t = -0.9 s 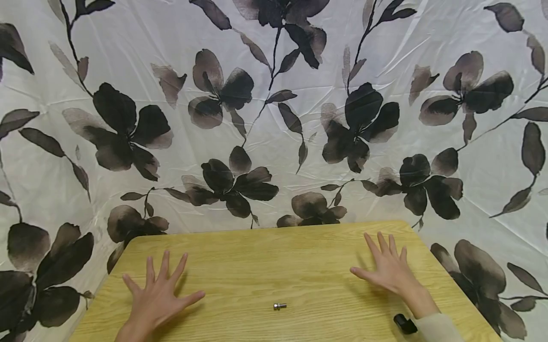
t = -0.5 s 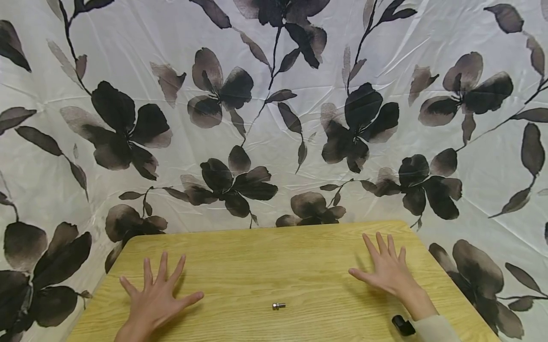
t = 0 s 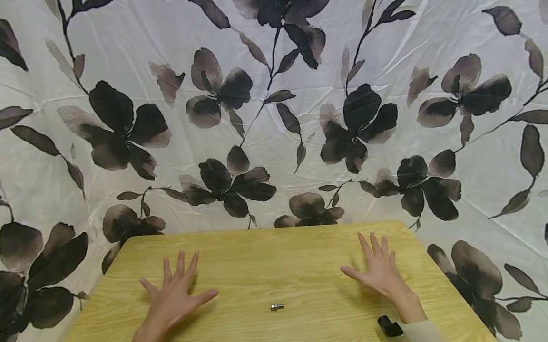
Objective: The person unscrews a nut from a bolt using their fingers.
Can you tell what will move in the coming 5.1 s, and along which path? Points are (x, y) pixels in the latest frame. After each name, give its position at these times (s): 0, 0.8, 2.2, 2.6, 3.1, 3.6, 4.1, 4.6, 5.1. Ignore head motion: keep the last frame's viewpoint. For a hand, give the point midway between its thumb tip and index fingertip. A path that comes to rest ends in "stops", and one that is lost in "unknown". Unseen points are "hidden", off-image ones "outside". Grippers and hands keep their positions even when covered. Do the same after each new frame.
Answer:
small silver bolt: (279, 307) (279, 307) (279, 307) (279, 307) (277, 306) (277, 304) (277, 294) (278, 282) (272, 273)
small silver nut: (274, 308) (274, 308) (274, 308) (274, 308) (274, 306) (275, 304) (278, 294) (279, 282) (274, 273)
left hand: (201, 268) (236, 271) (265, 300) (266, 304) (267, 305) (268, 304) (270, 291) (271, 279) (265, 271)
right hand: (342, 247) (314, 258) (275, 295) (273, 305) (272, 306) (272, 305) (272, 295) (274, 282) (269, 272)

